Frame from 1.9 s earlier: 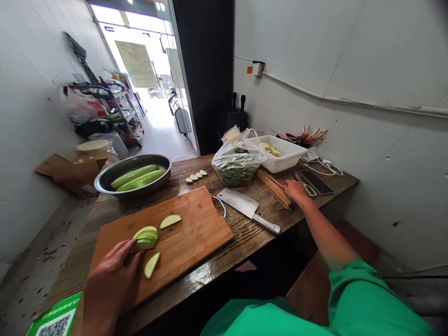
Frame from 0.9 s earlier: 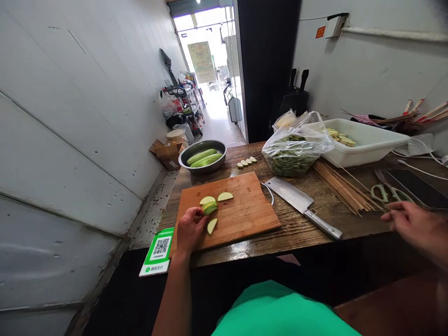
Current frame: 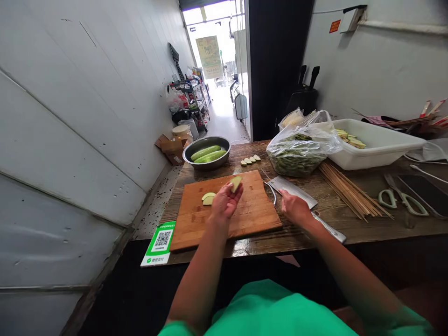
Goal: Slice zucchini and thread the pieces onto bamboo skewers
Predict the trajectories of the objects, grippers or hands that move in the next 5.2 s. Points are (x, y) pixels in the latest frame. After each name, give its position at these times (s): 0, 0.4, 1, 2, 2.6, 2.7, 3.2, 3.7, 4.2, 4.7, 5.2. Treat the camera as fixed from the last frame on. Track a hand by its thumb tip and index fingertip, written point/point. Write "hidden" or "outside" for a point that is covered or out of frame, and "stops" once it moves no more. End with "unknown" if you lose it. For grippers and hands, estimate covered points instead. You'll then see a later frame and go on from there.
bamboo skewer: (274, 188) (272, 201) (270, 212) (271, 214) (271, 214) (270, 215) (263, 224) (264, 226) (263, 225) (264, 228) (269, 217)
half-moon zucchini slice: (236, 183) (248, 183) (250, 187) (253, 189) (255, 188) (257, 184) (252, 188) (253, 189) (253, 189) (256, 191) (260, 191)
left hand: (230, 185)/(229, 182) (244, 182)/(244, 181) (248, 184)/(248, 183) (253, 186)/(252, 186) (252, 184)/(254, 185) (249, 181)/(255, 184) (247, 183)/(251, 183) (250, 185)/(253, 185) (250, 185)/(252, 186) (252, 187)/(256, 188) unknown
right hand: (283, 201)/(279, 195) (284, 225)/(275, 209) (284, 232)/(273, 217) (285, 234)/(273, 218) (279, 231)/(270, 215) (275, 229)/(269, 214) (263, 223)/(257, 218) (261, 219)/(253, 218) (258, 217)/(252, 221) (259, 209)/(255, 215) (261, 199)/(257, 204)

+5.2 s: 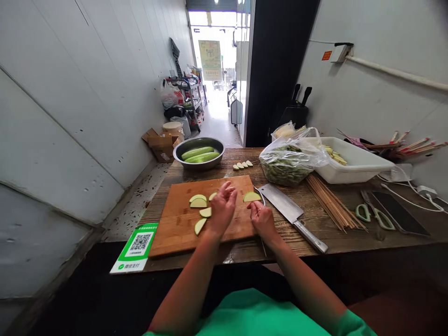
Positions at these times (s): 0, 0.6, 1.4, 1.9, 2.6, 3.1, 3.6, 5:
half-moon zucchini slice: (251, 197) (252, 198) (254, 211) (253, 214) (254, 214) (254, 214) (254, 214) (250, 203)
half-moon zucchini slice: (206, 212) (208, 211) (234, 187) (235, 188) (236, 188) (236, 190) (238, 191) (244, 192)
right hand: (252, 205)/(247, 210) (253, 206)/(248, 212) (257, 220)/(253, 225) (257, 222)/(253, 228) (257, 221)/(254, 229) (257, 222)/(253, 229) (257, 221)/(251, 226) (252, 210)/(249, 218)

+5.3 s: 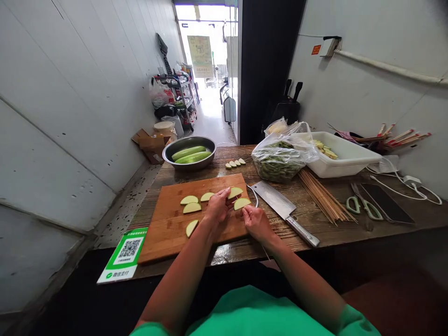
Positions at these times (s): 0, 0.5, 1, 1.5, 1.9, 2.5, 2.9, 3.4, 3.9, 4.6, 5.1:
bamboo skewer: (252, 222) (257, 218) (255, 218) (249, 216) (249, 217) (248, 216) (249, 216) (249, 216) (249, 216) (242, 207) (235, 200)
half-moon zucchini slice: (242, 203) (249, 197) (246, 200) (243, 208) (243, 209) (243, 208) (244, 208) (243, 206) (242, 203) (236, 191) (228, 186)
half-moon zucchini slice: (234, 192) (246, 189) (242, 192) (237, 200) (237, 201) (237, 201) (237, 200) (237, 199) (236, 196) (232, 184) (223, 179)
half-moon zucchini slice: (206, 197) (206, 197) (219, 203) (227, 182) (227, 184) (226, 185) (227, 185) (230, 187) (231, 187) (228, 174) (218, 170)
left hand: (231, 190)/(234, 188) (211, 185)/(209, 178) (214, 203)/(213, 197) (224, 183)/(223, 181) (223, 184)/(226, 182) (223, 184)/(226, 181) (224, 185)/(226, 182) (228, 187)/(230, 183) (229, 188)/(232, 184) (233, 188)/(234, 187) (226, 184)/(226, 183)
right hand: (243, 210)/(241, 218) (249, 204)/(245, 211) (248, 207)/(244, 214) (247, 215)/(243, 222) (247, 216)/(244, 223) (247, 216)/(243, 223) (246, 215)/(242, 222) (246, 213)/(241, 220) (244, 210)/(240, 218) (237, 198)/(235, 206) (231, 198)/(228, 205)

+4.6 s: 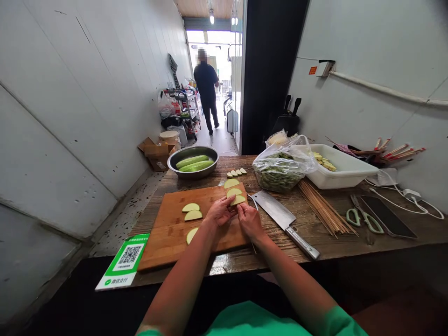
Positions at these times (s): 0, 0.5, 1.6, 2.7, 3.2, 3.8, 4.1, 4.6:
bamboo skewer: (244, 216) (236, 208) (239, 211) (237, 215) (238, 212) (235, 217) stops
half-moon zucchini slice: (237, 200) (230, 195) (235, 199) (231, 205) (232, 203) (229, 209) (230, 210) (231, 206)
half-moon zucchini slice: (234, 192) (226, 187) (230, 187) (225, 192) (228, 195) (223, 203) (224, 204) (226, 200)
half-moon zucchini slice: (231, 183) (223, 178) (229, 178) (219, 183) (220, 182) (215, 189) (216, 189) (223, 192)
left hand: (235, 197)/(235, 196) (228, 192)/(228, 192) (232, 196)/(232, 193) (222, 189)/(223, 189) (221, 185)/(224, 187) (210, 186)/(211, 187) (212, 187)/(211, 187) (221, 188)/(221, 190)
right hand: (238, 206)/(236, 214) (233, 207)/(230, 213) (235, 205)/(231, 212) (233, 212)/(230, 219) (234, 209)/(231, 217) (233, 216)/(230, 224) stops

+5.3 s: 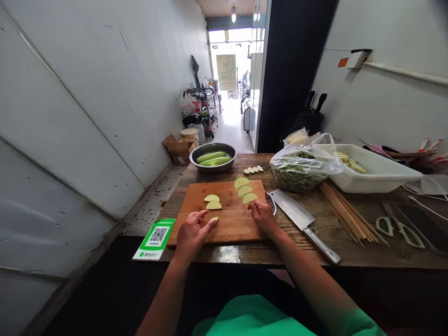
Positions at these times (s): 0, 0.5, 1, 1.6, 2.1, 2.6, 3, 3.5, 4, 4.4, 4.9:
half-moon zucchini slice: (245, 190) (244, 191) (244, 191) (244, 191) (238, 196) (238, 196) (238, 197) (238, 197) (240, 195) (239, 196) (242, 192)
half-moon zucchini slice: (242, 182) (241, 183) (241, 184) (240, 183) (233, 189) (233, 189) (234, 189) (234, 190) (237, 187) (235, 188) (238, 184)
half-moon zucchini slice: (214, 205) (214, 205) (216, 205) (220, 180) (224, 177) (225, 178) (225, 177) (227, 179) (230, 179) (229, 180) (234, 176)
left hand: (215, 222)/(210, 212) (218, 227)/(216, 221) (217, 209)/(214, 201) (219, 184)/(215, 183) (221, 177)/(221, 175) (222, 178)/(222, 176) (223, 178)/(223, 176) (225, 179)/(224, 177) (224, 175)/(229, 176) (228, 177)/(230, 177) (230, 174)/(235, 175)

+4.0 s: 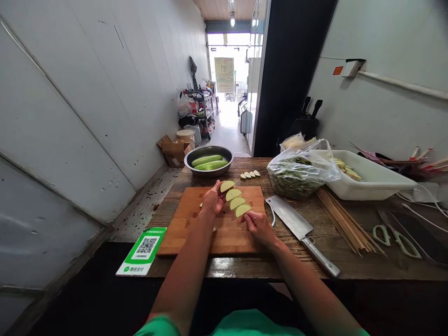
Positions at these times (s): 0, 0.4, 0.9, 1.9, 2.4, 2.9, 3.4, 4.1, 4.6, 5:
bamboo skewer: (247, 217) (246, 219) (247, 215) (249, 208) (252, 211) (248, 213) (248, 214) (250, 212) (247, 216) (248, 216)
half-moon zucchini slice: (243, 210) (242, 211) (243, 207) (245, 199) (249, 202) (244, 205) (244, 206) (246, 204) (243, 208) (243, 208)
half-moon zucchini slice: (237, 203) (236, 204) (239, 199) (242, 191) (244, 191) (240, 195) (239, 194) (241, 196) (237, 200) (238, 200)
half-moon zucchini slice: (233, 194) (231, 196) (235, 191) (239, 182) (242, 183) (234, 186) (234, 185) (237, 184) (233, 189) (234, 188)
half-moon zucchini slice: (227, 186) (226, 187) (230, 183) (235, 174) (239, 175) (230, 179) (229, 179) (232, 179) (226, 182) (227, 182)
left hand: (221, 181)/(226, 182) (224, 183)/(227, 184) (226, 180)/(232, 181) (245, 194)/(245, 194) (248, 198)/(247, 197) (240, 189)/(241, 190) (238, 188)/(240, 189) (238, 185)/(242, 189) (231, 184)/(233, 183) (231, 184)/(234, 184)
right hand: (245, 217)/(242, 225) (245, 218)/(242, 226) (245, 214)/(242, 222) (248, 209)/(243, 215) (250, 208)/(247, 217) (246, 211)/(243, 219) (246, 212)/(242, 219) (247, 210)/(244, 219) (245, 214)/(242, 222) (246, 214)/(243, 222)

